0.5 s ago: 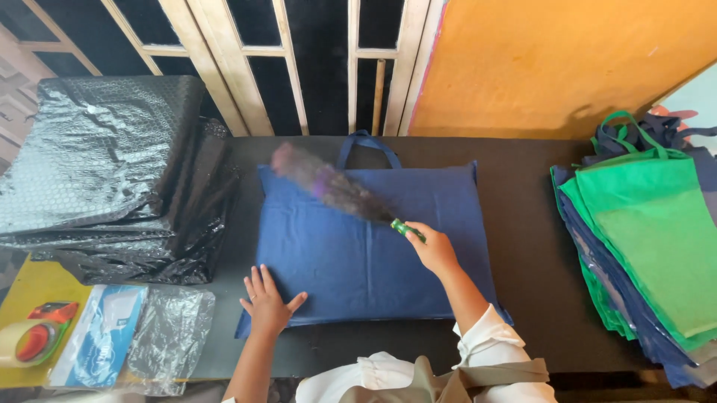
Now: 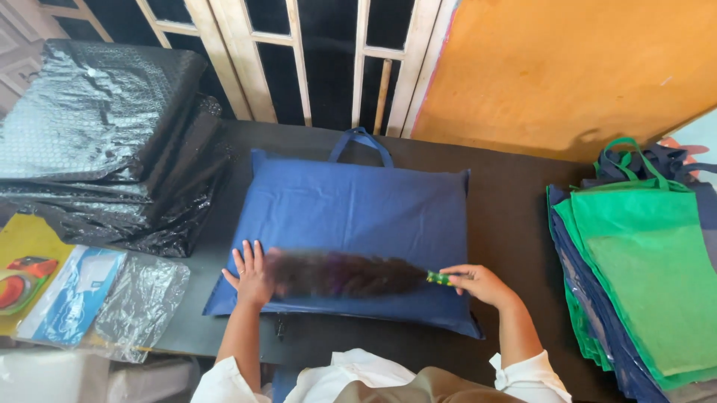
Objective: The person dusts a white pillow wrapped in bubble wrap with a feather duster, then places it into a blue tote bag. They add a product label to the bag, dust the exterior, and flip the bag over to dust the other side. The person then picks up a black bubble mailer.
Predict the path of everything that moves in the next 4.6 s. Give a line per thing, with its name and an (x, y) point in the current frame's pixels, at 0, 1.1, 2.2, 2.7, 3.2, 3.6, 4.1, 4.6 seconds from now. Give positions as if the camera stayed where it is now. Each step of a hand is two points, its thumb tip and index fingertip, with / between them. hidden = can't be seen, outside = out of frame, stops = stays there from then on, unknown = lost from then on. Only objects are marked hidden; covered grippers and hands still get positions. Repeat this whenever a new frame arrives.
feather duster with green handle: (361, 275) (386, 195) (489, 231) (421, 284) (476, 216) (438, 253) (536, 267) (537, 274)
right hand: (449, 276)/(441, 268) (460, 255)/(455, 243) (545, 296)/(541, 285) (518, 317)/(506, 306) (532, 302)/(527, 283) (512, 310)/(504, 298) (548, 333)/(555, 328) (526, 318)/(542, 313)

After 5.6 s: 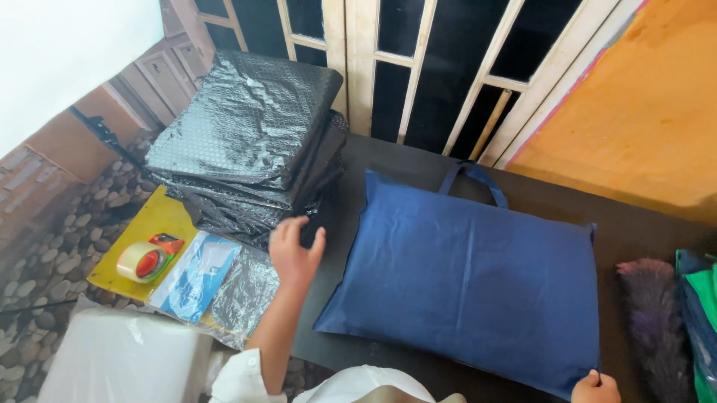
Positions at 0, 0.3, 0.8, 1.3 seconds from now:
black bubble mailer: (247, 121) (246, 120) (386, 159) (394, 199)
left hand: (320, 230)/(307, 220) (291, 183)/(284, 164) (387, 247)/(392, 229) (376, 265)/(378, 251)
right hand: (595, 371)/(596, 377) (594, 377)/(601, 377) (569, 358)/(597, 358) (592, 369)/(597, 381)

